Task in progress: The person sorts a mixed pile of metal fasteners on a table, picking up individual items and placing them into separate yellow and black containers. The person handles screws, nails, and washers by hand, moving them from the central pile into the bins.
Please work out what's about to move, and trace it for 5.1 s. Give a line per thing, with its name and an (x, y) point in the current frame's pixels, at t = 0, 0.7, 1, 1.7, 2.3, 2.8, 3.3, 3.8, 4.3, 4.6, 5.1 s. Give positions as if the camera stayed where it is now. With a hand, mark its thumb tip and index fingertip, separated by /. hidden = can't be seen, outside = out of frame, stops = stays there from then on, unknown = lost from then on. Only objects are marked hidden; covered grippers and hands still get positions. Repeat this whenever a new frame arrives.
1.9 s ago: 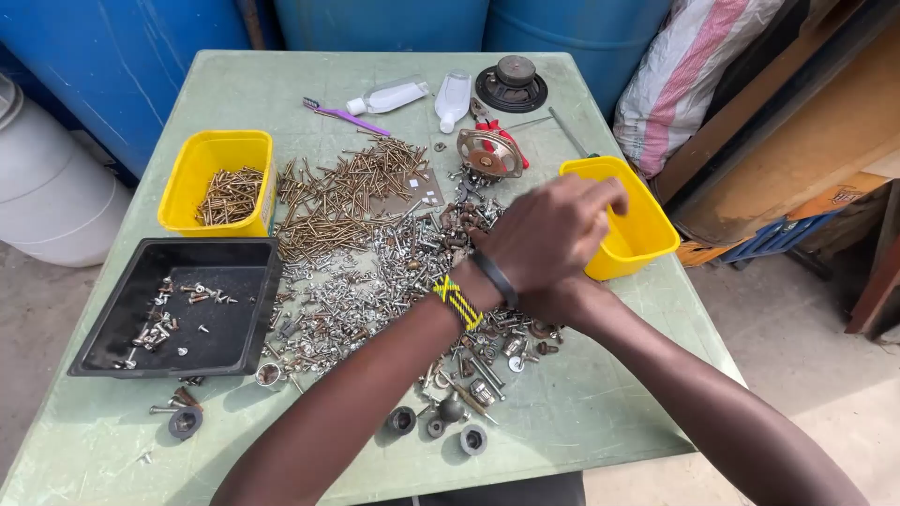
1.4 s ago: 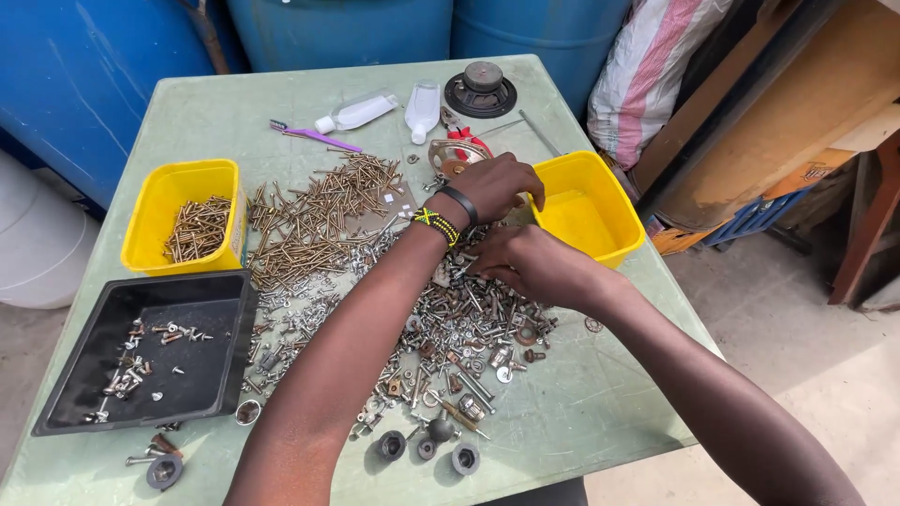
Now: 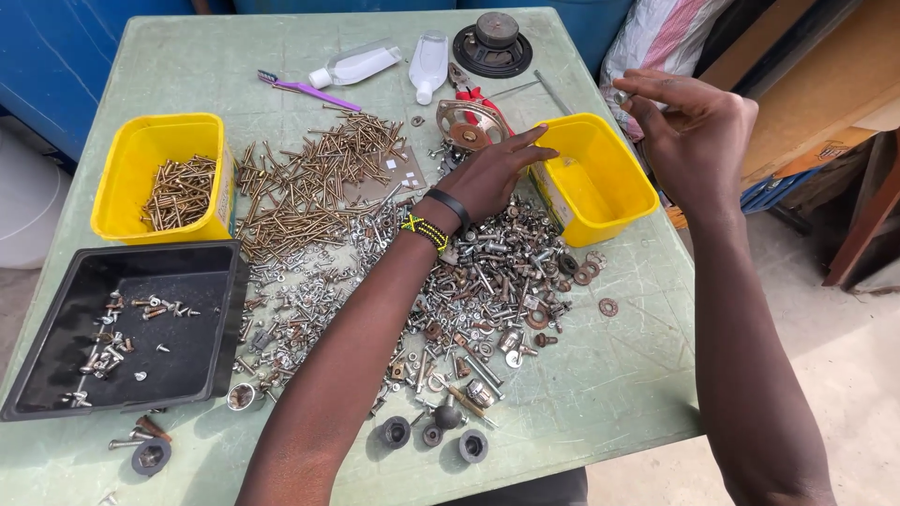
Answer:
short silver bolt: hidden hidden hidden hidden hidden (510, 177) (596, 127) (574, 177) stops
left hand: (505, 172)/(556, 154) (510, 217)/(506, 213) (525, 216)/(518, 205) (595, 149)/(579, 136) (497, 202)/(490, 199) (526, 164)/(530, 155) (556, 160)/(550, 148) (573, 140)/(578, 121) (502, 255)/(502, 243) (507, 251)/(511, 241) (513, 192)/(505, 177)
right hand: (631, 97)/(623, 77) (608, 163)/(600, 135) (589, 165)/(579, 148) (586, 155)/(573, 148) (574, 175)/(565, 157) (569, 175)/(562, 153) (598, 134)/(599, 107) (602, 145)/(604, 120) (589, 149)/(579, 148) (569, 166)/(562, 163) (520, 208)/(516, 161)

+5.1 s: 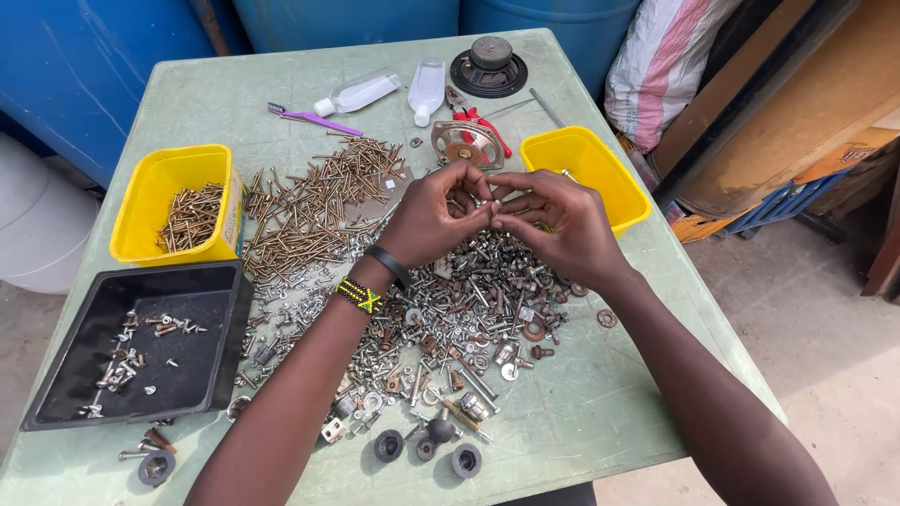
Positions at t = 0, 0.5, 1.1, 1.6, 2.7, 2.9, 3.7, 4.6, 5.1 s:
silver hex bolt: hidden (501, 185) (535, 184) (562, 179) stops
small silver screw: hidden hidden hidden hidden hidden hidden hidden (494, 212) (570, 157)
left hand: (496, 207)/(488, 193) (498, 167)/(476, 155) (520, 181)/(494, 169) (465, 238)/(482, 257) (446, 274)/(462, 259) (465, 276)/(466, 267) (444, 261)/(449, 265) (452, 249)/(452, 251) (436, 229)/(436, 229)
right hand: (499, 222)/(492, 177) (541, 176)/(555, 140) (527, 195)/(522, 170) (573, 176)/(564, 156) (594, 149)/(597, 129) (549, 179)/(543, 161) (602, 162)/(590, 136) (512, 219)/(492, 224) (569, 172)/(566, 145)

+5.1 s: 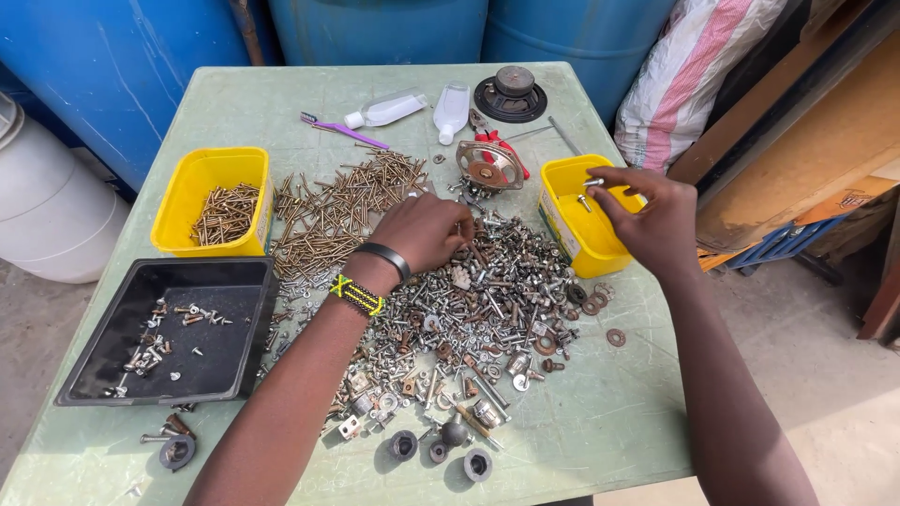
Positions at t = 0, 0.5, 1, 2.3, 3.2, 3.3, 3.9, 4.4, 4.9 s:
long rusty bolt: hidden hidden hidden (509, 218) (577, 217) stops
left hand: (462, 240)/(461, 241) (453, 257)/(453, 253) (522, 223)/(522, 224) (494, 195)/(499, 185) (462, 255)/(464, 254) (465, 250)/(464, 251) (493, 227)/(498, 212) (467, 253)/(460, 263) (509, 221)/(509, 216)
right hand: (591, 195)/(590, 170) (547, 221)/(533, 212) (534, 234)/(524, 212) (533, 243)/(517, 215) (589, 211)/(581, 192) (579, 210)/(569, 188) (556, 220)/(554, 200) (575, 204)/(569, 187) (513, 250)/(514, 214)

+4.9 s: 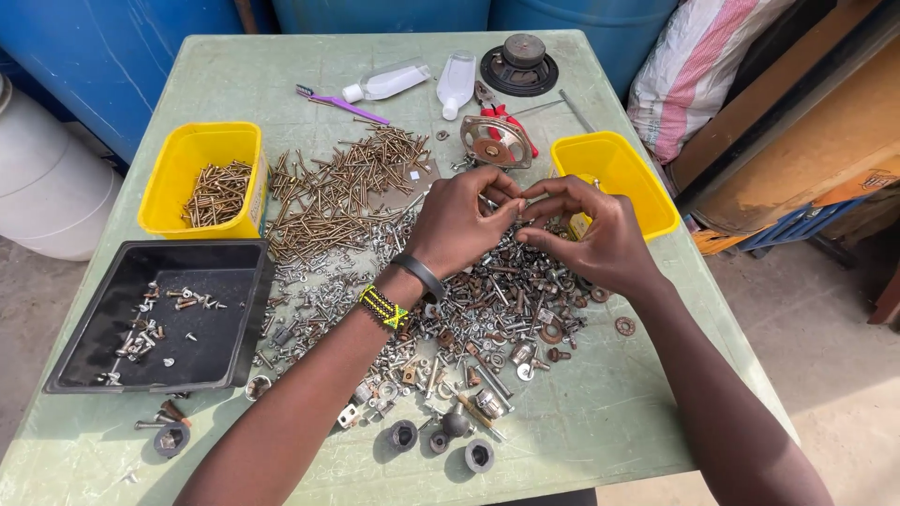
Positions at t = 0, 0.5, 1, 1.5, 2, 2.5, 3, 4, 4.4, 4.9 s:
shiny round-headed fastener: hidden hidden hidden hidden hidden hidden hidden (542, 211) (583, 169) hidden
left hand: (516, 202)/(517, 197) (490, 261)/(483, 250) (489, 242)/(484, 241) (504, 260)/(505, 259) (506, 238)/(504, 242) (521, 260)/(517, 253) (532, 200)/(525, 190) (535, 207)/(526, 205) (530, 248)/(535, 232) (536, 231)/(532, 231)
right hand: (520, 234)/(523, 195) (628, 148)/(635, 136) (537, 218)/(521, 213) (600, 171)/(601, 148) (550, 203)/(540, 194) (599, 179)/(599, 152) (539, 220)/(535, 201) (536, 228)/(531, 204) (582, 188)/(592, 159) (565, 207)/(554, 187)

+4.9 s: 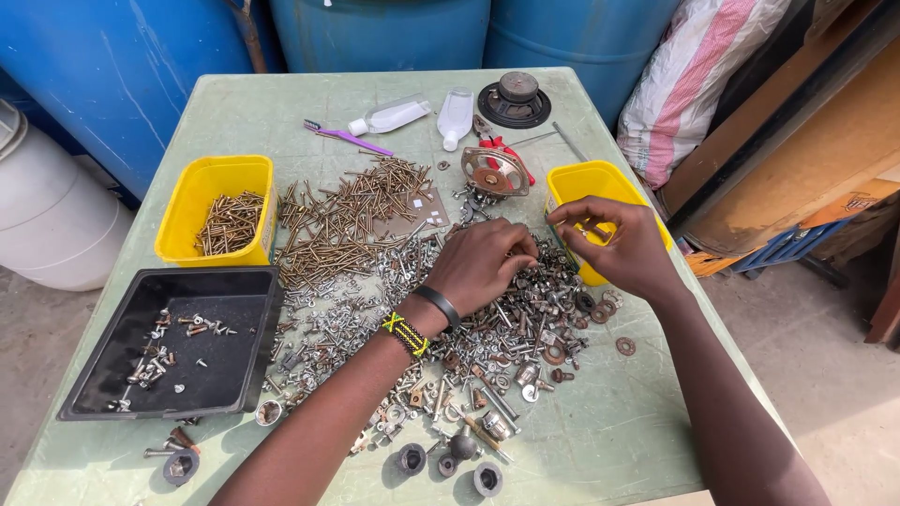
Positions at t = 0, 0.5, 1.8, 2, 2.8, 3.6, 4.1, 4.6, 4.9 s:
slim silver bolt: hidden hidden hidden hidden hidden (533, 241) (600, 191) hidden hidden
left hand: (535, 254)/(530, 255) (509, 245)/(514, 237) (531, 232)/(523, 236) (512, 293)/(508, 280) (501, 287)/(506, 280) (532, 228)/(530, 220) (516, 273)/(518, 275) (509, 296)/(507, 295) (525, 267)/(528, 255)
right hand: (561, 231)/(550, 213) (556, 229)/(555, 201) (542, 237)/(538, 238) (588, 219)/(590, 193) (522, 306)/(525, 297) (528, 264)/(525, 234) (603, 200)/(604, 180) (578, 220)/(572, 204) (544, 251)/(532, 234)

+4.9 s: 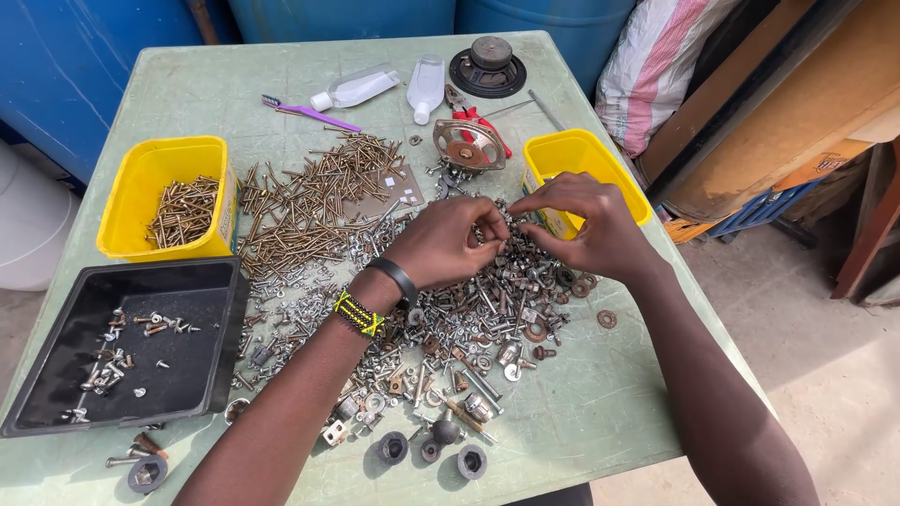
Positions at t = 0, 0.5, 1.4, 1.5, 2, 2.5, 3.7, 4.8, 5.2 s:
small dark nut: (505, 236) (568, 166) (576, 182) (577, 184) hidden hidden hidden hidden hidden
left hand: (501, 245)/(504, 232) (497, 278)/(497, 268) (520, 230)/(510, 215) (510, 270)/(507, 265) (499, 260)/(499, 264) (508, 225)/(503, 217) (515, 226)/(508, 213) (502, 249)/(485, 252) (507, 256)/(498, 256)
right hand: (520, 228)/(506, 210) (574, 178)/(565, 156) (544, 194)/(536, 184) (582, 168)/(575, 149) (538, 206)/(523, 204) (522, 244)/(512, 220) (523, 237)/(516, 206) (548, 201)/(532, 189) (540, 208)/(525, 194)

